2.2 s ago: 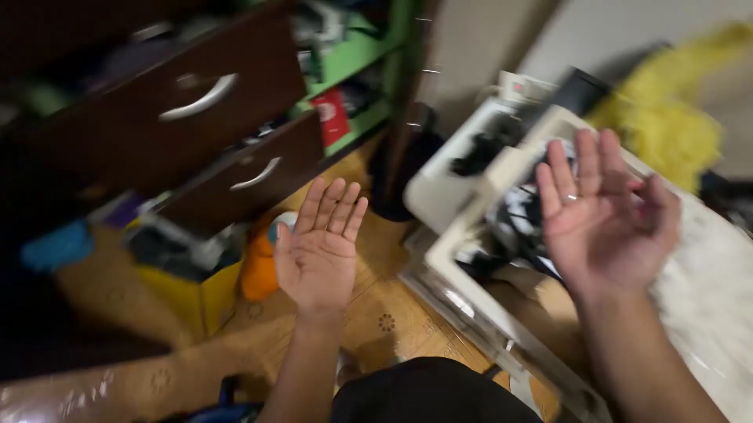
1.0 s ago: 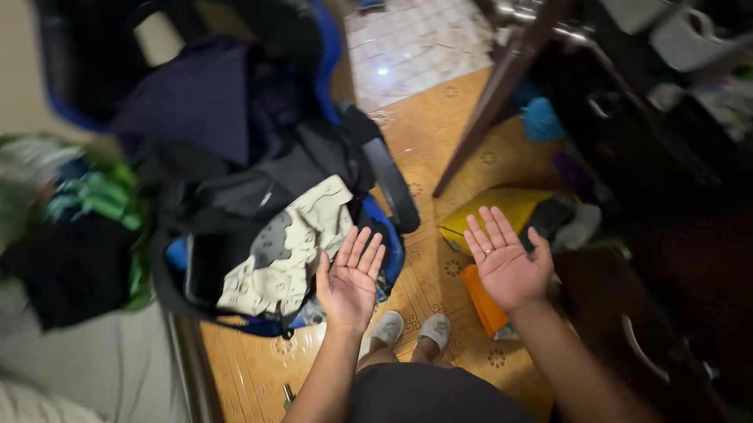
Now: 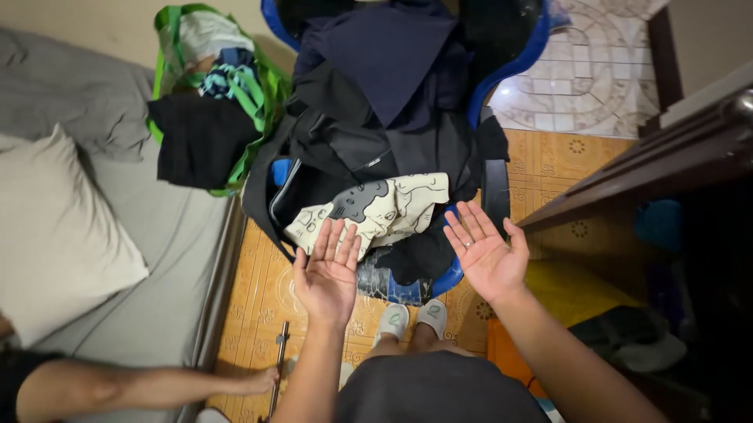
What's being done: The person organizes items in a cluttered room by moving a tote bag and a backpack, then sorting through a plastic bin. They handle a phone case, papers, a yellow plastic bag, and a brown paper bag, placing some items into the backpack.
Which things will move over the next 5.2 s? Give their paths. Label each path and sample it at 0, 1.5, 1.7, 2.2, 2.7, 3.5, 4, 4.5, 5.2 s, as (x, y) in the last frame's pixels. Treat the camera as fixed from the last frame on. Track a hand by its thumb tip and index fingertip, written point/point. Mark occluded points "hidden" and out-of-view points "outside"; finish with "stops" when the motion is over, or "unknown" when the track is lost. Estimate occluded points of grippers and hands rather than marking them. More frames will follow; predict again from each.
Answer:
green shopping bag: (218, 100) (218, 100) (218, 100) (218, 100) (331, 62) (306, 22) (290, 9) (281, 9) (292, 16)
black folded garment: (202, 141) (202, 141) (202, 141) outside (303, 8) outside stops
left hand: (298, 247)/(330, 222) (233, 34)/(229, 24) (252, 17)/outside outside (307, 32)/(316, 37) outside outside outside outside
right hand: (507, 219)/(469, 203) (323, 18)/(311, 22) (326, 5)/(321, 8) (361, 4)/(368, 7) (329, 95)/(338, 98) (365, 36)/(357, 44) (343, 2)/(360, 13) (345, 41)/(343, 51) (317, 23)/(318, 21)

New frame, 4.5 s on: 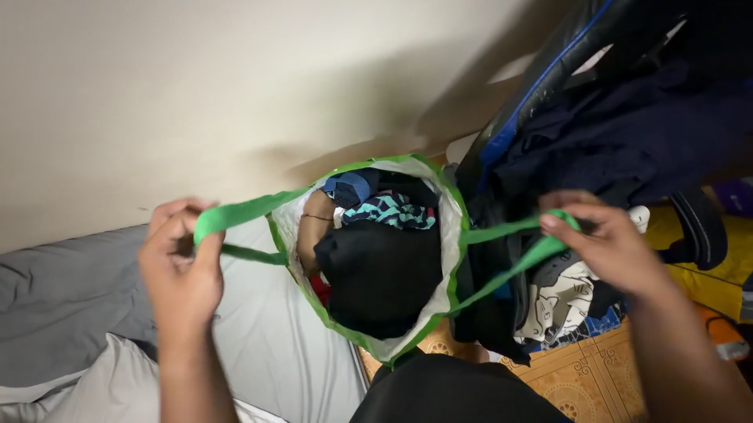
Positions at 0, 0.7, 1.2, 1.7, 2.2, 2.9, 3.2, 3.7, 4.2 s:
green shopping bag: (372, 256) (368, 241) (373, 235) (371, 231) (376, 241) (363, 232) stops
left hand: (220, 219)/(218, 230) (403, 230)/(403, 209) (386, 229)/(379, 204) (369, 188)/(387, 198) (318, 183)/(307, 182) (389, 205)/(384, 198) (392, 210)/(396, 199) (374, 220)/(374, 200) (369, 215)/(373, 204)
right hand: (548, 226)/(539, 229) (407, 216)/(401, 211) (428, 186)/(409, 187) (395, 218)/(384, 210) (445, 243)/(432, 239) (385, 203)/(375, 183) (377, 229)/(376, 201) (400, 195)/(385, 196) (394, 228)/(382, 217)

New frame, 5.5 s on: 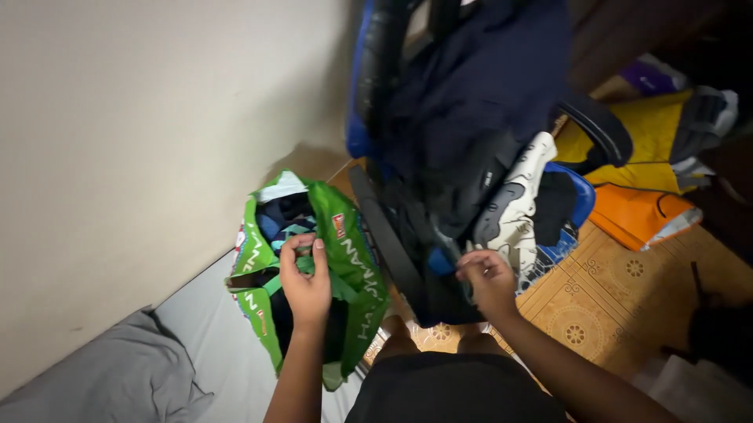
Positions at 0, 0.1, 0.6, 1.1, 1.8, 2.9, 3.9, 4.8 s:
black backpack: (453, 206) (453, 206) (453, 206) (493, 303) (523, 357) (469, 340) (530, 234) (601, 272)
left hand: (320, 242)/(313, 239) (329, 250)/(324, 248) (387, 319)/(379, 312) (421, 335)/(362, 321) (490, 338)/(465, 321) (439, 334)/(402, 317) (443, 233)/(419, 211) (458, 271)/(443, 244)
right hand: (461, 267)/(462, 264) (492, 260)/(487, 258) (541, 310)/(530, 305) (576, 333)/(558, 321) (470, 408)/(478, 323) (421, 268)/(456, 216) (534, 239)/(528, 222) (492, 253)/(475, 245)

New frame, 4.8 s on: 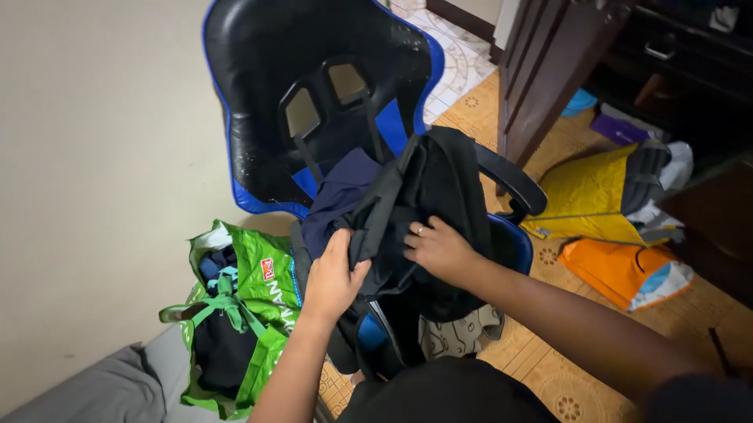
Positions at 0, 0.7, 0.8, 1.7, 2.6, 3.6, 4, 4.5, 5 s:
black backpack: (418, 229) (416, 240) (416, 238) (428, 246) (433, 261) (421, 251) (422, 253) (427, 254) (419, 248)
left hand: (368, 260)/(353, 235) (407, 283)/(411, 263) (437, 286)/(446, 267) (390, 287)/(387, 272) (404, 307)/(401, 294) (476, 299)/(463, 270) (445, 296)/(460, 272) (425, 277)/(414, 248) (456, 278)/(449, 250)
right hand: (418, 254)/(405, 247) (422, 243)/(442, 221) (404, 268)/(403, 246) (450, 282)/(452, 268) (447, 295)/(447, 287) (498, 264)/(500, 240) (510, 270)/(509, 248) (519, 276)/(519, 253) (490, 262)/(495, 243)

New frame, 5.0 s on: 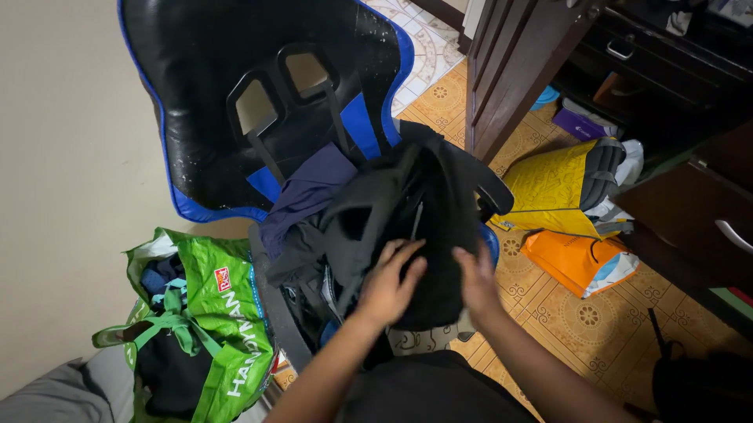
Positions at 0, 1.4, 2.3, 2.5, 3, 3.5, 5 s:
black backpack: (388, 241) (353, 236) (354, 262) (354, 262) (354, 262) (354, 262) hidden
cream cat-print tote bag: (426, 337) (494, 260) (458, 306) (471, 325) (522, 343) (612, 299) (684, 207)
left hand: (426, 268)/(418, 240) (373, 291)/(383, 264) (408, 308)/(401, 277) (442, 318)/(422, 260) (487, 327)/(489, 298) (621, 327)/(618, 282) (603, 214)/(610, 227)
right hand: (459, 250)/(464, 231) (514, 287)/(498, 272) (502, 355)/(489, 314) (535, 365)/(495, 320) (605, 346)/(569, 314) (655, 323)/outside outside

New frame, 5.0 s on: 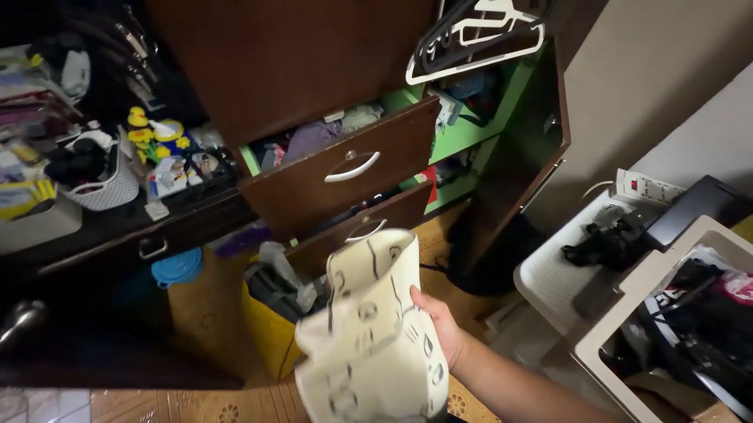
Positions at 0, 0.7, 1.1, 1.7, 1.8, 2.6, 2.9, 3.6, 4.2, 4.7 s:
cream cat-print tote bag: (374, 335) (415, 287) (411, 262) (387, 215) (374, 235) (395, 242) (415, 241) (528, 204) (558, 191) (552, 185)
dark brown cabinet door: (518, 159) (518, 159) (518, 159) (518, 159) (518, 159) (518, 159) (518, 159) (518, 159) (516, 149) (522, 180)
left hand: (351, 366)/(363, 354) (353, 272)/(357, 271) (331, 280)/(331, 272) (378, 191)/(384, 173) (397, 190)/(406, 175) (326, 170)/(326, 154) (393, 207)/(398, 196) (530, 152)/(533, 135) (568, 148)/(582, 119) (547, 136)/(542, 126)
right hand: (412, 288)/(373, 300) (460, 232)/(427, 235) (459, 209)/(430, 214) (449, 217)/(452, 200) (438, 233)/(446, 224) (443, 262)/(453, 273) (455, 194)/(433, 195) (574, 152)/(571, 151) (615, 154)/(604, 157) (572, 158)/(572, 161)

